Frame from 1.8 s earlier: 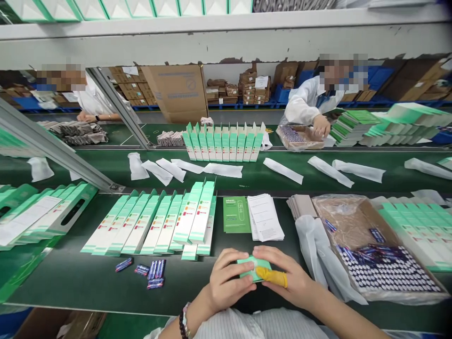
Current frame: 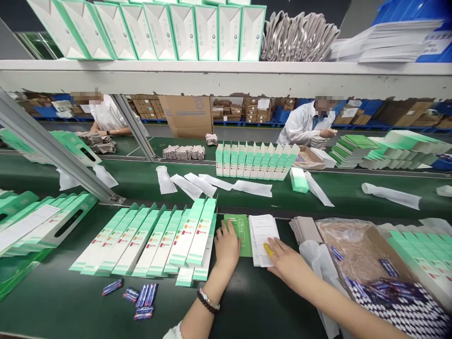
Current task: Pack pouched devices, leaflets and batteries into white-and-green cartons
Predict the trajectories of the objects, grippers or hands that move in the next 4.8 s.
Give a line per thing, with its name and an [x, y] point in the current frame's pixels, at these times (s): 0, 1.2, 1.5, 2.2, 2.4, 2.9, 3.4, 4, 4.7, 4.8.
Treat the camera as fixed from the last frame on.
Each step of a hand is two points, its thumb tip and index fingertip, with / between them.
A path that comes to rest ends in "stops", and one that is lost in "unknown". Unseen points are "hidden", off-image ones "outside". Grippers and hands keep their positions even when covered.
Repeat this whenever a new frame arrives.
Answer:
green leaflet: [239, 234] [264, 269] [272, 282] [273, 279] [274, 280] [281, 284] [266, 280] [271, 281] [252, 301] [249, 304]
white printed leaflet: [264, 239] [264, 288] [265, 287] [258, 283] [259, 284] [267, 289] [264, 292] [258, 290] [236, 295] [233, 296]
grey cloth sleeve: [306, 230] [306, 230] [306, 230] [306, 229] [306, 229] [267, 277] [263, 276] [255, 275] [238, 311] [235, 316]
device in white pouch: [186, 186] [186, 186] [186, 186] [186, 186] [186, 186] [186, 186] [186, 186] [186, 186] [266, 190] [269, 204]
left hand: [236, 237]/[229, 218] [261, 270]/[262, 257] [265, 272]/[269, 264] [251, 269]/[251, 263] [252, 270]/[252, 264] [266, 272]/[265, 264] [265, 271]/[264, 264] [256, 270]/[255, 264] unknown
right hand: [271, 266]/[266, 249] [267, 266]/[264, 242] [266, 258]/[262, 241] [306, 231]/[304, 222] [309, 227]/[307, 221] [270, 258]/[264, 252] [263, 259]/[256, 244] [275, 211]/[275, 203] [255, 162]/[257, 169] [262, 161]/[267, 171]

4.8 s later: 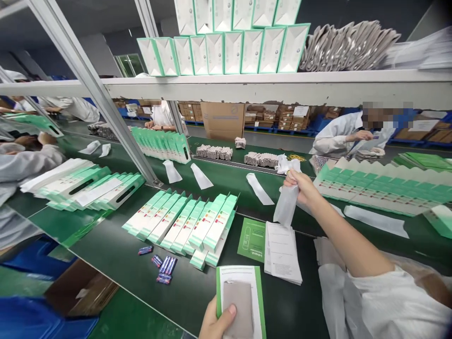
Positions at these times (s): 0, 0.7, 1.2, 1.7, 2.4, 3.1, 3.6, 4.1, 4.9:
green leaflet: [253, 301] outside outside outside [294, 304] [284, 291] [284, 301] [285, 331] [318, 281]
white printed leaflet: [239, 287] outside outside outside [271, 336] [261, 319] [259, 329] outside hidden
grey cloth sleeve: [238, 309] outside outside hidden hidden hidden hidden hidden hidden
device in white pouch: [286, 203] [256, 327] hidden outside outside [290, 321] outside outside [333, 317]
white-and-green carton: [220, 221] [220, 221] [220, 221] [220, 221] [220, 221] [220, 221] [227, 219] [281, 287] [268, 297]
left hand: [232, 300]/[233, 291] outside outside/[243, 316] outside/[255, 335] outside/[274, 296] [252, 309]/[248, 320] [225, 226]/[224, 213] outside/[269, 268] [263, 304]/[263, 281]
right hand: [288, 168]/[292, 179] [284, 278]/[282, 273] outside outside [298, 295]/[298, 280] [292, 279]/[287, 271] [292, 289]/[288, 275] [298, 297]/[294, 276] [324, 278]/[326, 262]

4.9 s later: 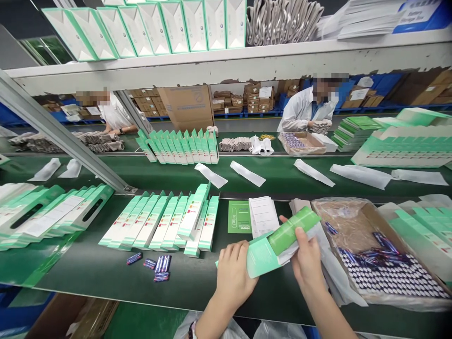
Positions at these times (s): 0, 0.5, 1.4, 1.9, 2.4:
green leaflet: [292, 232] [264, 267] [251, 267] hidden hidden
device in white pouch: [297, 247] [278, 259] [251, 268] [254, 266] [257, 264]
white-and-green carton: [258, 258] [256, 278] [254, 270] [257, 267] [259, 264]
left hand: [254, 264]/[251, 246] [274, 297]/[264, 263] [267, 283]/[259, 256] unknown
right hand: [295, 227]/[296, 216] [267, 284]/[263, 244] [264, 287]/[258, 263] unknown

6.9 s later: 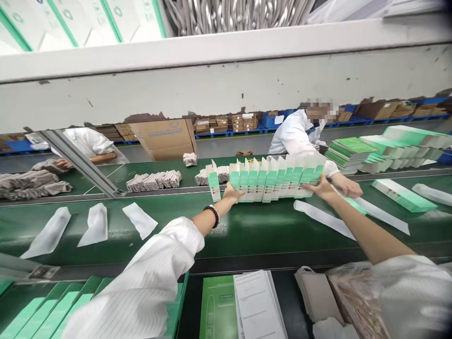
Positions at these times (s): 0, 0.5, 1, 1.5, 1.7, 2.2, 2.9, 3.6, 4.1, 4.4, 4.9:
row of open white-and-green cartons: [275, 180] [315, 191] [116, 273] outside outside outside outside stops
white-and-green carton with device picture: hidden hidden hidden outside [131, 336] outside [166, 335] outside outside outside outside
white-and-green carton: hidden hidden hidden outside outside [184, 332] [198, 321] [201, 335] [215, 338] [190, 334] outside
flattened white-and-green carton: [214, 183] [214, 183] [214, 183] [214, 183] [214, 183] [214, 183] [214, 183] [214, 183] [214, 183] [214, 183] [301, 178]

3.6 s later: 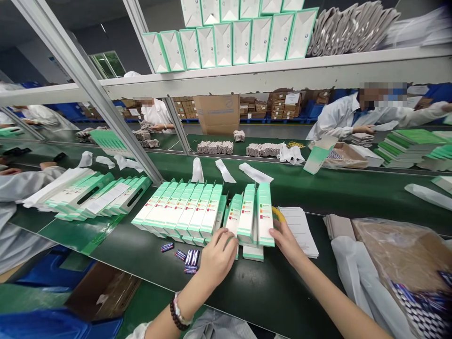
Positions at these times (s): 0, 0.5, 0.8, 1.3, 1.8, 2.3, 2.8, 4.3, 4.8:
white-and-green carton with device picture: [246, 211] [237, 209] [241, 210] [241, 211] [229, 203] [180, 200] [174, 203] stops
white-and-green carton: [265, 214] [270, 221] [253, 218] [244, 220] [244, 220] [244, 220] [244, 220] [244, 220] [252, 218]
flattened white-and-green carton: [319, 154] [319, 154] [319, 154] [354, 147] [355, 143] [268, 210] [265, 251] [280, 272] [291, 269]
left hand: [233, 244]/[238, 242] [245, 238]/[244, 219] [240, 233]/[242, 219] [240, 233]/[236, 217] [220, 224]/[210, 214] [176, 223]/[165, 216] [204, 258]/[198, 255] [231, 250]/[230, 239] [258, 242]/[261, 219]
right hand: [268, 227]/[270, 209] [272, 226]/[273, 216] [258, 228]/[258, 220] [333, 167]/[349, 156] [360, 146]/[367, 144] [267, 190]/[265, 179] [274, 215]/[273, 201] [284, 237]/[287, 224] [298, 237]/[302, 228]

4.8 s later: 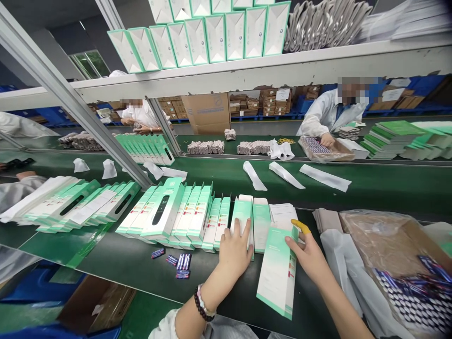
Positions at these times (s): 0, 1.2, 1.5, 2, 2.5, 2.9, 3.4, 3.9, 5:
white-and-green carton: [242, 218] [216, 211] [211, 210] stops
flattened white-and-green carton: [278, 268] [243, 238] [243, 238] [243, 230] [243, 226] [243, 228] [244, 225] [243, 232] [243, 232]
left hand: [248, 243]/[250, 220] [221, 233]/[217, 217] [209, 229]/[208, 219] [248, 271]/[252, 251] [252, 255]/[257, 238] [254, 258]/[263, 245] [257, 264]/[259, 242] [163, 220]/[147, 204] unknown
right hand: [286, 235]/[291, 225] [229, 200]/[235, 196] [225, 205]/[232, 200] [269, 236]/[271, 227] [268, 255]/[270, 244] [272, 255]/[275, 246] [273, 260]/[274, 249] [290, 246]/[290, 230] [271, 235]/[269, 223]

